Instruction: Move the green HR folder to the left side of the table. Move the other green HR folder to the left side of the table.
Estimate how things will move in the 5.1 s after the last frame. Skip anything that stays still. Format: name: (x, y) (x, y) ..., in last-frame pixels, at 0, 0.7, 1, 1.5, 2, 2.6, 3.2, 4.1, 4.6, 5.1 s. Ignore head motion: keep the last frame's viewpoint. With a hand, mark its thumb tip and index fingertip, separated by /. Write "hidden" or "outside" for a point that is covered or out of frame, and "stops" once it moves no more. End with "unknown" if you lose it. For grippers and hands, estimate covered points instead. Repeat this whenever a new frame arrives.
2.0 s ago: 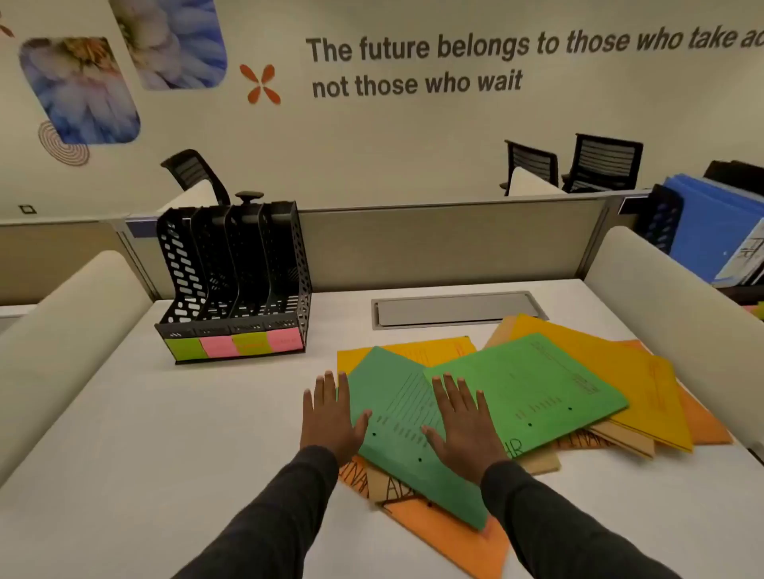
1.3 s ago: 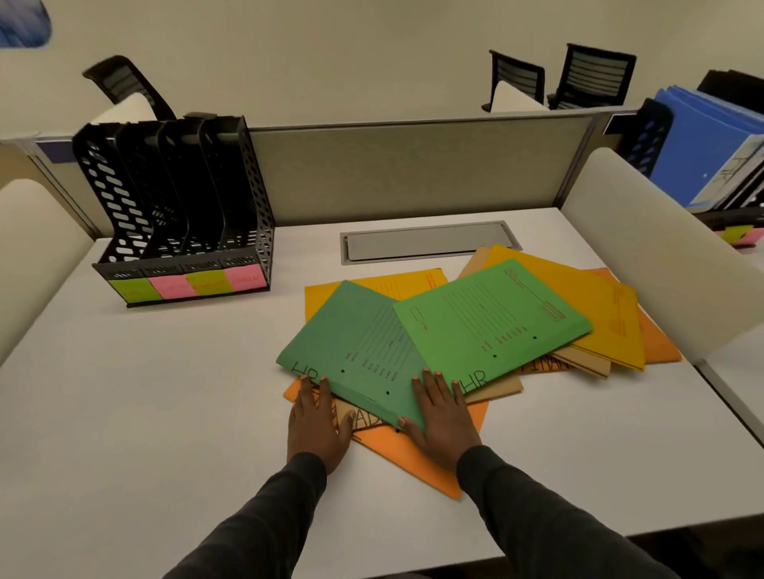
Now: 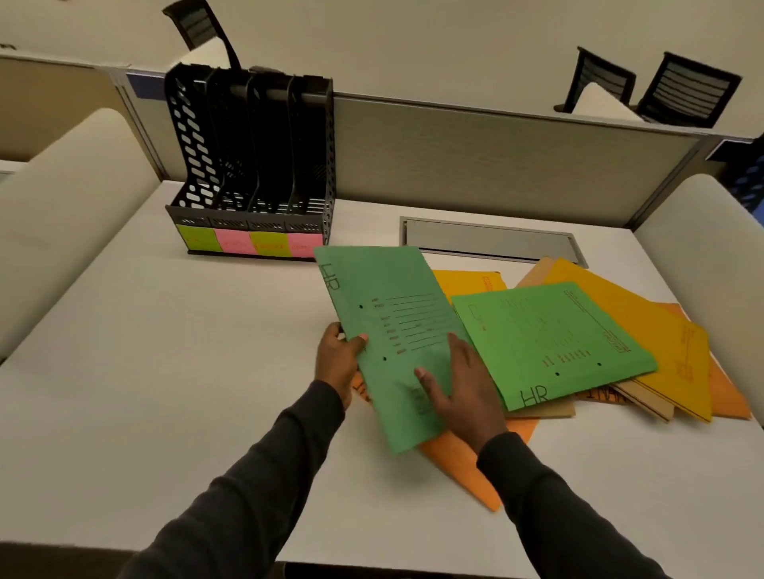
dark green HR folder: (392, 340) (231, 376) (189, 381) (143, 359) (125, 359) stops
bright green HR folder: (552, 340) (552, 340) (552, 340) (552, 340) (552, 340) (552, 340) (532, 341) (494, 331) (389, 327) (313, 362)
left hand: (363, 340)/(361, 328) (208, 359)/(174, 334) (206, 391)/(166, 361) (153, 368)/(119, 338) (151, 372)/(117, 342) (339, 384)/(313, 352) (484, 431)/(471, 381) (503, 372)/(491, 380) (362, 335)/(361, 329) (212, 314)/(225, 318)
right hand: (420, 368)/(451, 333) (272, 366)/(271, 361) (234, 371)/(261, 353) (248, 403)/(264, 360) (257, 404)/(269, 360) (340, 427)/(344, 408) (537, 396)/(540, 403) (514, 368)/(521, 378) (420, 359)/(417, 367) (350, 339)/(350, 338)

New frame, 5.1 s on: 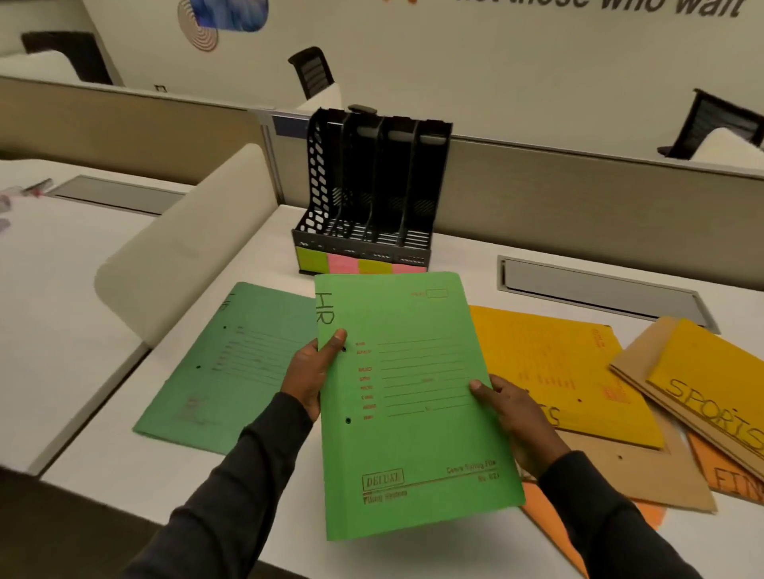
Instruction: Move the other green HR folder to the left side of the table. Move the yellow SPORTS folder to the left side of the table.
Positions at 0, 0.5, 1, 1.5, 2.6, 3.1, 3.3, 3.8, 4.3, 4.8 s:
bright green HR folder: (408, 394) (325, 379) (267, 373) (260, 371) (237, 361) stops
yellow SPORTS folder: (559, 370) (559, 370) (559, 370) (559, 370) (521, 365) (525, 361) (527, 351) (532, 278) (510, 328) (388, 371)
left hand: (342, 338)/(348, 342) (250, 376)/(237, 374) (256, 375)/(225, 348) (296, 406)/(272, 363) (482, 400)/(454, 387) (504, 389)/(498, 398) (543, 368)/(541, 379) (712, 412)/(658, 349) (560, 402)/(553, 369) (331, 394)/(329, 361)
right hand: (467, 381)/(462, 378) (354, 374)/(350, 371) (301, 393)/(300, 395) (310, 405)/(319, 392) (564, 483)/(567, 448) (596, 481)/(606, 438) (604, 454)/(628, 400) (678, 389)/(677, 354) (580, 366)/(576, 328) (480, 416)/(507, 389)

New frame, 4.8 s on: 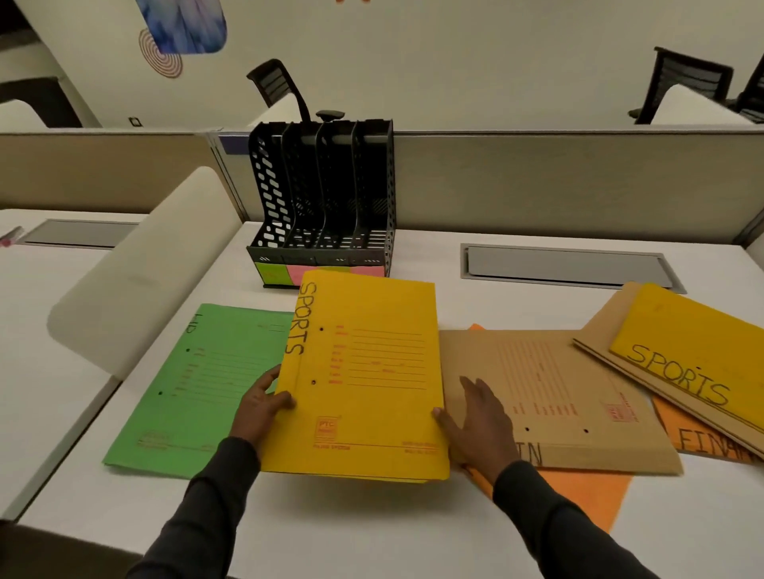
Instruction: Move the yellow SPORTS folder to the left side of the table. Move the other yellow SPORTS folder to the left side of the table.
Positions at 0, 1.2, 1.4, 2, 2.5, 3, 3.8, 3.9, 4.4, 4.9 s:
yellow SPORTS folder: (362, 372) (339, 384) (351, 388) (340, 386) (340, 386) (340, 386) (340, 386) (340, 386) hidden hidden
yellow SPORTS folder: (698, 352) (698, 352) (698, 352) (698, 352) (733, 368) (724, 379) (501, 416) (455, 404) (357, 387) (347, 389)
brown ADMIN folder: (552, 396) (552, 402) (551, 393) (549, 365) (557, 367) stops
orange FINANCE folder: (573, 492) (566, 488) (586, 484) (540, 428) (595, 446) stops
left hand: (288, 405)/(286, 373) (399, 440)/(379, 395) (435, 457)/(413, 405) (443, 454)/(426, 407) (538, 477)/(504, 423) (539, 477)/(502, 423) (446, 414)/(449, 405) (403, 398)/(403, 382) (315, 390)/(297, 361) (336, 397)/(296, 368)
right hand: (437, 407)/(465, 377) (460, 468)/(475, 409) (490, 450)/(492, 404) (568, 404)/(578, 380) (718, 421)/(761, 394) (710, 427)/(717, 415) (464, 432)/(471, 406) (458, 427)/(476, 389) (396, 440)/(425, 410) (384, 442)/(407, 418)

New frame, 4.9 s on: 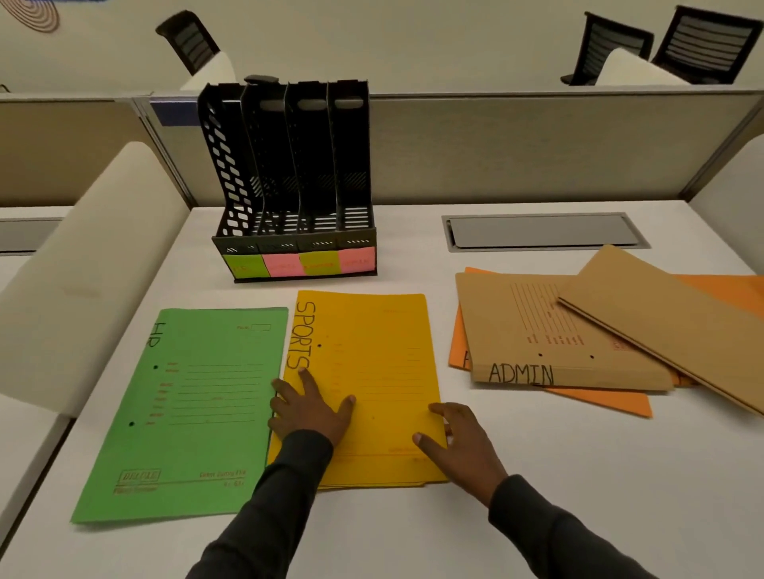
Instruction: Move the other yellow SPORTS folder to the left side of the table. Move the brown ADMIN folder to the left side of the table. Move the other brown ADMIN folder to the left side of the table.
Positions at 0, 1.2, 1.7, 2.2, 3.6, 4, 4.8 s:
brown ADMIN folder: (555, 331) (560, 334) (572, 336) (570, 289) (730, 344) stops
brown ADMIN folder: (674, 322) (735, 321) (718, 317) (755, 285) (678, 225) (553, 354) (540, 376)
orange FINANCE folder: (597, 400) (618, 401) (636, 402) (657, 365) outside stops
left hand: (351, 395)/(298, 370) (507, 362)/(473, 360) (496, 356)/(479, 357) (495, 312)/(470, 293) (573, 254)/(573, 249) (462, 355)/(440, 338) (521, 413)/(470, 367)
right hand: (417, 435)/(431, 405) (718, 401)/(735, 358) (724, 397)/(731, 358) outside (760, 304)/outside (605, 381)/(601, 353) (652, 391)/(654, 375)

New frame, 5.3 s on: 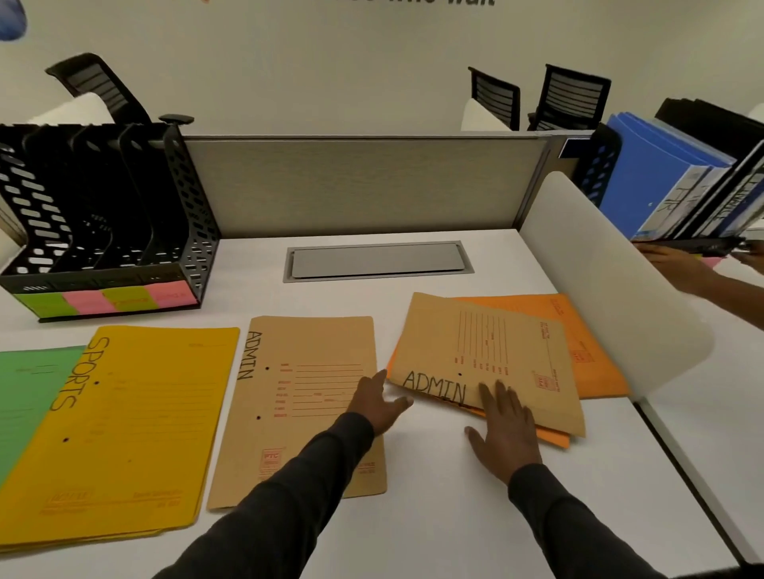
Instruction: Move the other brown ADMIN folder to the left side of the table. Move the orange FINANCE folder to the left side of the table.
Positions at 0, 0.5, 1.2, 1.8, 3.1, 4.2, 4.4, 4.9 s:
brown ADMIN folder: (487, 358) (493, 353) (345, 382) (300, 392) (308, 400) stops
orange FINANCE folder: (543, 435) (543, 435) (543, 435) (543, 435) (543, 435) (496, 294) (441, 277) (411, 332)
left hand: (412, 396)/(391, 376) (420, 356)/(408, 354) (280, 357)/(287, 343) (269, 405)/(252, 365) (322, 429)/(295, 389) (490, 317)/(469, 311) (474, 317)/(469, 313) (347, 349)/(339, 325)
right hand: (468, 424)/(487, 381) (495, 402)/(496, 368) (314, 390)/(327, 353) (342, 438)/(371, 408) (391, 478)/(390, 434) (533, 345)/(532, 328) (479, 355)/(473, 339) (446, 396)/(448, 365)

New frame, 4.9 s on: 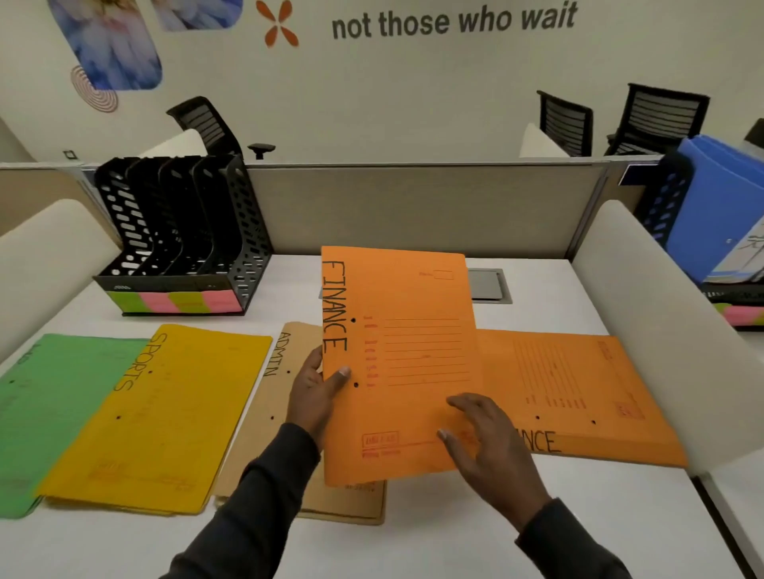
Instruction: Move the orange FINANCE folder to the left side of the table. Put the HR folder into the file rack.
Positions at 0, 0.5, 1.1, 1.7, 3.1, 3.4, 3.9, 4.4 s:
orange FINANCE folder: (400, 361) (358, 391) (385, 408) (465, 438) (521, 367) (496, 427) (486, 426) (450, 445)
orange FINANCE folder: (567, 392) (556, 391) (535, 411) (551, 420) (493, 272) hidden hidden hidden
left hand: (347, 370)/(343, 345) (303, 402)/(298, 376) (330, 411)/(327, 386) (408, 436)/(404, 426) (447, 407)/(437, 389) (443, 428)/(428, 421) (408, 459)/(385, 422) (184, 526)/(175, 483)
right hand: (442, 431)/(450, 399) (535, 437)/(558, 406) (500, 452)/(532, 444) (569, 459)/(598, 449) (576, 405)/(584, 399) (557, 433)/(561, 442) (504, 448)/(540, 432) (266, 524)/(297, 472)

